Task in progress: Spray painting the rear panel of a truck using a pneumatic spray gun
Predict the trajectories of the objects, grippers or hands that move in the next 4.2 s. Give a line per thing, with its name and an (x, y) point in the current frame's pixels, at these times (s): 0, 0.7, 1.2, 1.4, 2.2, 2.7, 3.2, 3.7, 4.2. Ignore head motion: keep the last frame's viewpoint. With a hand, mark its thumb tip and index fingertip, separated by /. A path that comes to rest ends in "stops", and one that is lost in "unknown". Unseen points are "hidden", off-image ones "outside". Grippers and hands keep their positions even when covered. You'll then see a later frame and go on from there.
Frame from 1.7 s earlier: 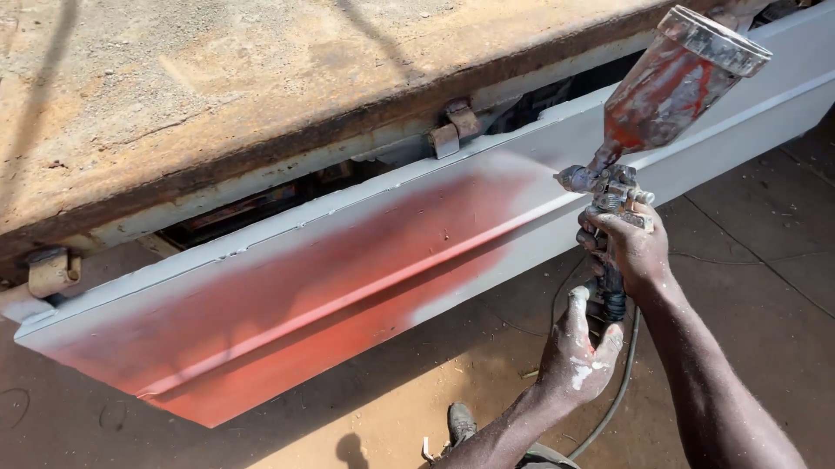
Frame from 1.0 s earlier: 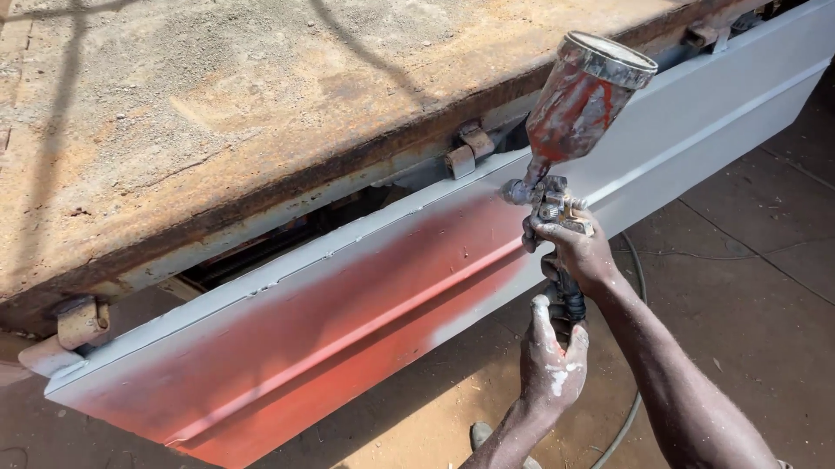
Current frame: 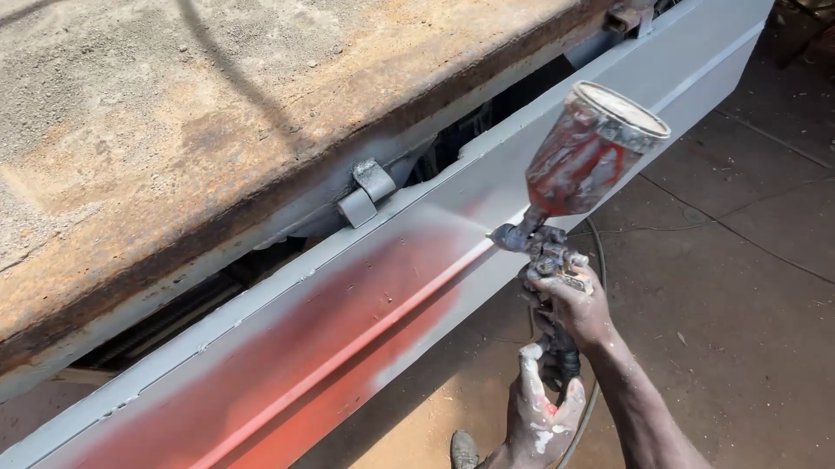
paint-stained pneumatic spray gun: (551, 215) (514, 318) (514, 370) (427, 413) outside (475, 391) (614, 291) (409, 404) outside
grey air hose: (590, 406) (572, 368) outside outside outside outside outside outside outside
left hand: (569, 381)/(549, 347) (523, 453)/(502, 421) outside outside outside outside (573, 435)/(556, 407) outside outside
right hand: (535, 281)/(542, 273) (488, 383)/(491, 370) (486, 415)/(519, 413) outside/(432, 439) outside (440, 445)/(460, 404) (575, 339)/(592, 329) outside/(407, 453) outside

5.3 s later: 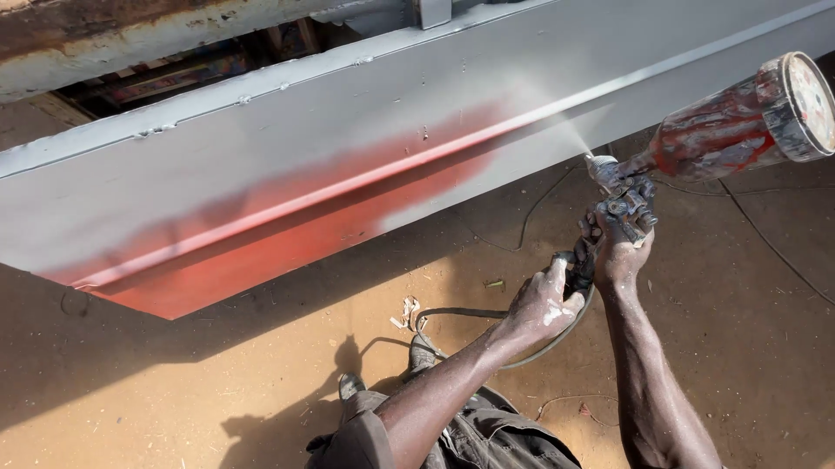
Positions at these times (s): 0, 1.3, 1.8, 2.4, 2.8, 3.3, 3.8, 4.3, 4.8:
paint-stained pneumatic spray gun: (659, 167) (202, 308) (463, 229) (542, 211) (443, 238) (348, 254) (265, 305) (558, 211) (533, 218)
grey air hose: (538, 354) (468, 406) (544, 350) (588, 324) (577, 313) (546, 321) (542, 320) (587, 303) (581, 312)
left hand: (576, 295)/(566, 262) (262, 435)/(244, 414) (447, 367)/(435, 334) (514, 341)/(504, 310) (452, 368)/(427, 339) (381, 385)/(359, 356) (358, 394)/(328, 383) (519, 337)/(505, 301) (501, 337)/(490, 305)
right hand: (594, 204)/(610, 209) (198, 368)/(199, 356) (438, 273)/(447, 260) (512, 250)/(522, 247) (421, 296)/(431, 278) (331, 321)/(343, 308) (260, 370)/(253, 338) (523, 256)/(533, 255) (496, 258)/(508, 259)

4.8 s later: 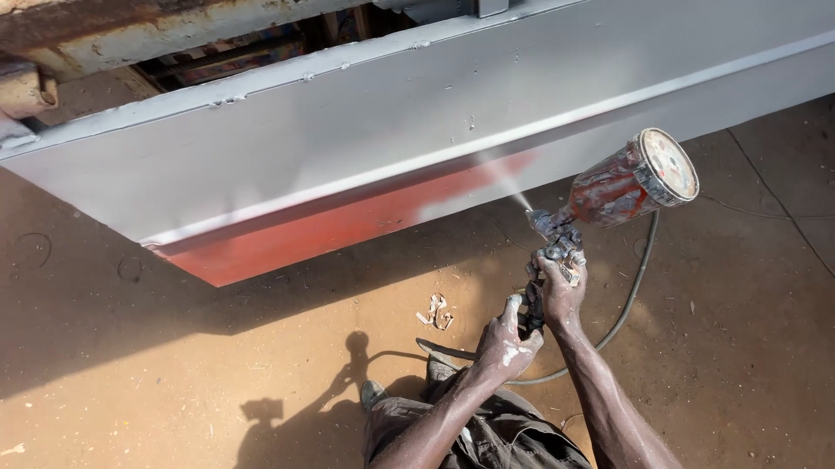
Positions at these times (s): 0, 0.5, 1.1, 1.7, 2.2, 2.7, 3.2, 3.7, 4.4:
paint-stained pneumatic spray gun: (579, 216) (382, 249) (228, 302) (427, 256) (609, 223) (531, 236) (353, 275) (246, 312) (468, 261)
grey air hose: (624, 315) (558, 326) (486, 367) (568, 356) (632, 321) (621, 319) (541, 349) (504, 371) (591, 343)
left hand: (536, 333)/(527, 301) (392, 376)/(383, 348) (261, 419)/(246, 395) (411, 373)/(403, 344) (547, 328)/(543, 299) (503, 346)/(491, 317) (368, 386)/(358, 361) (293, 418)/(273, 399) (453, 375)/(439, 347)
right hand: (537, 255)/(549, 257) (364, 299)/(381, 294) (224, 349)/(240, 310) (396, 298)/(411, 301) (564, 255)/(579, 259) (500, 270)/(513, 274) (336, 318)/(353, 316) (239, 368)/(253, 330) (439, 303)/(451, 304)

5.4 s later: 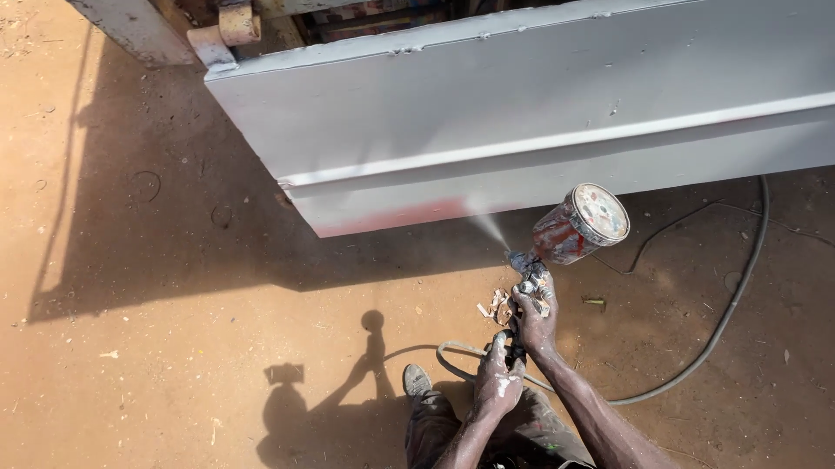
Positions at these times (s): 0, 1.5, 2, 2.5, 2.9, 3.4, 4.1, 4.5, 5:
paint-stained pneumatic spray gun: (543, 254) (606, 271) (654, 272) (451, 276) (643, 265) outside outside outside outside
grey air hose: (711, 345) (721, 372) (750, 367) (739, 389) (757, 415) outside outside outside outside
left hand: (517, 360)/(503, 333) (546, 362)/(541, 335) (585, 352)/(581, 325) (539, 376)/(533, 350) (559, 367)/(549, 341) (744, 338)/(757, 307) outside/(834, 357) outside outside
right hand: (516, 291)/(528, 272) (563, 296)/(577, 301) (607, 290)/(619, 292) (490, 312)/(508, 286) (596, 300)/(607, 300) outside outside outside outside

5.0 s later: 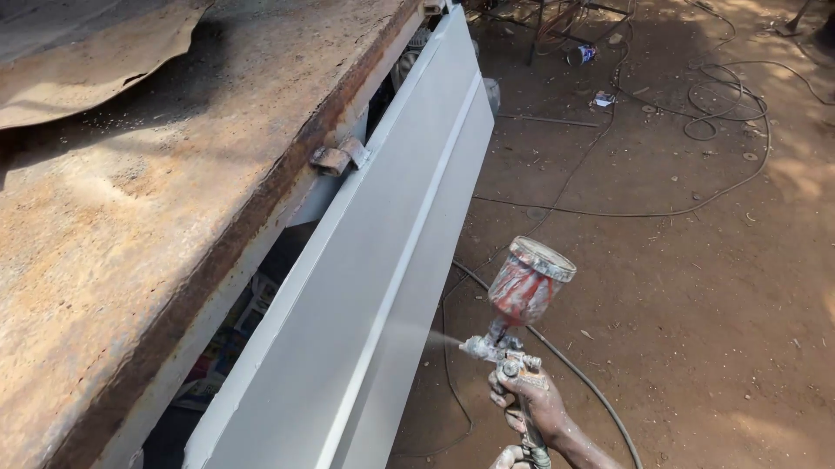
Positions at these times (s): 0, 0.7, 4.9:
paint-stained pneumatic spray gun: (509, 326) (573, 147) outside
grey air hose: (590, 386) (642, 209) outside
left hand: (538, 457)/(538, 443) (574, 235)/(560, 227) outside
right hand: (501, 382)/(497, 376) (557, 179)/(557, 182) outside

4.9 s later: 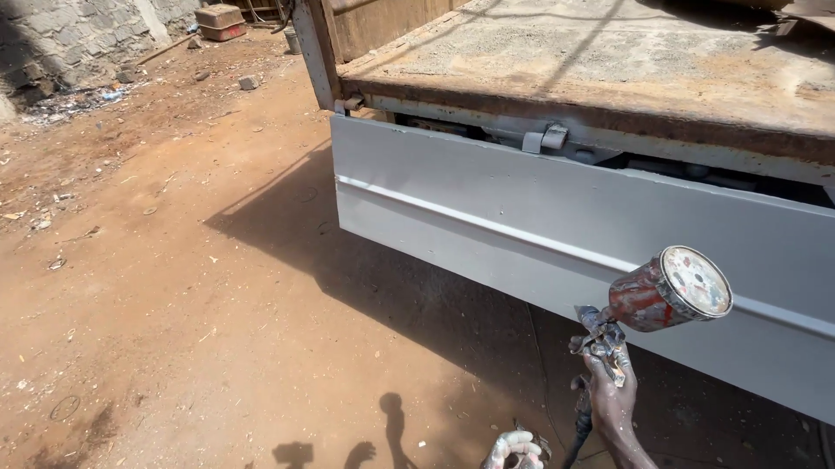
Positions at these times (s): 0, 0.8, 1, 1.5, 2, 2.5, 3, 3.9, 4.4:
paint-stained pneumatic spray gun: (620, 319) (465, 232) (448, 223) (326, 189) (281, 137) (272, 112) (250, 135) (249, 125) (263, 169)
grey air hose: (574, 449) (405, 299) (376, 280) (362, 176) (258, 193) (262, 156) (245, 169) (238, 140) (280, 153)
left hand: (531, 451)/(530, 438) (381, 271)/(391, 260) (377, 258)/(383, 262) (288, 221)/(285, 223) (253, 188)/(257, 194) (248, 164)/(239, 172) (217, 169)/(228, 165) (228, 141)/(225, 147) (235, 168)/(228, 172)
right hand: (587, 353)/(597, 332) (430, 252)/(453, 255) (421, 238)/(429, 237) (307, 206)/(316, 206) (248, 133)/(254, 134) (244, 107)/(250, 107) (228, 118)/(234, 118) (246, 127)/(247, 125) (260, 171)/(258, 174)

